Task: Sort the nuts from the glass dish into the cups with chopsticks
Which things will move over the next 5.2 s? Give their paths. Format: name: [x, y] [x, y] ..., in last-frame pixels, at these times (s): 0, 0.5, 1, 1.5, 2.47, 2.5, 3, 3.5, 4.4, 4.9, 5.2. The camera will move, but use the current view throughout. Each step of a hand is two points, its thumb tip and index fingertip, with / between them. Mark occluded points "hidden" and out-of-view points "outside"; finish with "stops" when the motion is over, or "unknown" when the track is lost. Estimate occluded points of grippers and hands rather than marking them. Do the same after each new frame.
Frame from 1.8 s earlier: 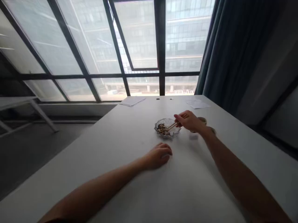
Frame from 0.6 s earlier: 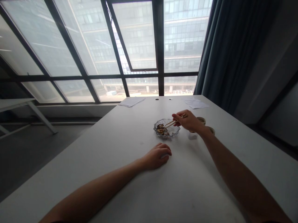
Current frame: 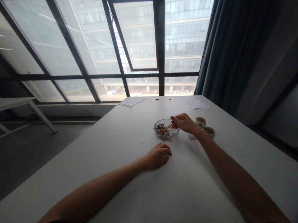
pair of wooden chopsticks: [175, 123] [176, 122] [174, 123] [175, 123] [209, 110] [208, 110] [253, 107] [278, 144] [283, 149] [228, 122] [220, 114]
small brown nut: hidden hidden hidden hidden hidden hidden [240, 139] [240, 139] [239, 135] [202, 118] hidden
right hand: [167, 117]/[172, 124] [170, 115]/[173, 122] [168, 115]/[172, 123] [167, 117]/[172, 125] [206, 101]/[207, 107] [205, 101]/[206, 107] [279, 102]/[260, 106] [297, 140]/[286, 143] [297, 146]/outside [238, 115]/[237, 121] [230, 106]/[226, 112]

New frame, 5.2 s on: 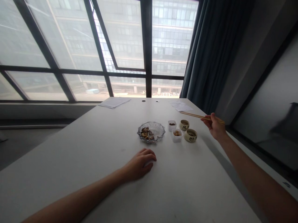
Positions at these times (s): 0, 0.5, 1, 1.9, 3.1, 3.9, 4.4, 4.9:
pair of wooden chopsticks: [202, 117] [164, 129] [167, 129] [194, 119] [165, 132] [195, 119] [161, 131] [176, 122]
right hand: [210, 110]/[207, 116] [164, 122]/[164, 128] [167, 121]/[167, 127] [190, 109]/[192, 116] [164, 126]/[163, 131] [193, 109]/[195, 114] [162, 125]/[162, 131] [174, 113]/[175, 120]

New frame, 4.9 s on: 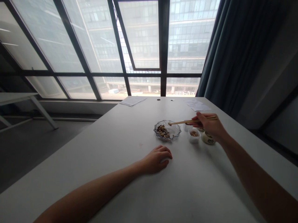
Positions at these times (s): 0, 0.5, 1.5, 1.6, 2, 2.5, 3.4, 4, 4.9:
pair of wooden chopsticks: [193, 121] [220, 121] [214, 125] [214, 125] [187, 127] [180, 132] [207, 118] [211, 123] [183, 131]
pale nut: [170, 124] [199, 130] [197, 134] hidden hidden hidden hidden hidden hidden
pale nut: hidden hidden hidden hidden hidden hidden [183, 120] [192, 130] hidden
right hand: [192, 112]/[192, 119] [216, 113]/[217, 118] [207, 117]/[209, 124] [206, 118]/[209, 125] [184, 124]/[184, 129] [179, 125]/[178, 131] [203, 108]/[204, 116] [204, 114]/[207, 121] [181, 124]/[179, 130]

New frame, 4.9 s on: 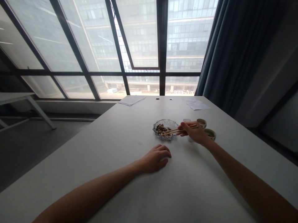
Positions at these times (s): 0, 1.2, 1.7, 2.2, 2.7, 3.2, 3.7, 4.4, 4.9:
pair of wooden chopsticks: [182, 129] [211, 122] [203, 118] [176, 132] [177, 131] [180, 129] stops
right hand: [180, 122]/[179, 129] [202, 116]/[206, 121] [200, 112]/[198, 117] [176, 128]/[175, 133] [176, 128]/[175, 133] [179, 125]/[179, 130] stops

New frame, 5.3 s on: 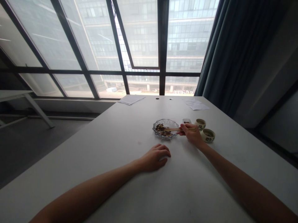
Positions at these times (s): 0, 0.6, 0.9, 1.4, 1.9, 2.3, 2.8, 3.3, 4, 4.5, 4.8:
pair of wooden chopsticks: [180, 129] [179, 130] [179, 130] [179, 130] [178, 131] [177, 131] [177, 131] [178, 130] [175, 133] stops
right hand: [180, 124]/[180, 129] [179, 124]/[179, 129] [180, 124]/[179, 129] [179, 124]/[179, 130] [179, 125]/[178, 130] [178, 126]/[177, 132] [177, 127]/[177, 132] [179, 124]/[179, 130] [176, 129]/[174, 132] [178, 127]/[175, 131] [176, 129]/[174, 133]

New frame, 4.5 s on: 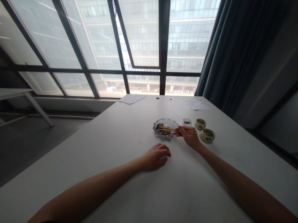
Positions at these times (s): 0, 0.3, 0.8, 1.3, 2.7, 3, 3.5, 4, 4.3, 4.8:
right hand: [178, 126]/[175, 131] [176, 128]/[174, 133] [176, 127]/[175, 132] [178, 126]/[177, 131] [183, 120]/[181, 126] [184, 121]/[181, 126] [179, 126]/[177, 130] stops

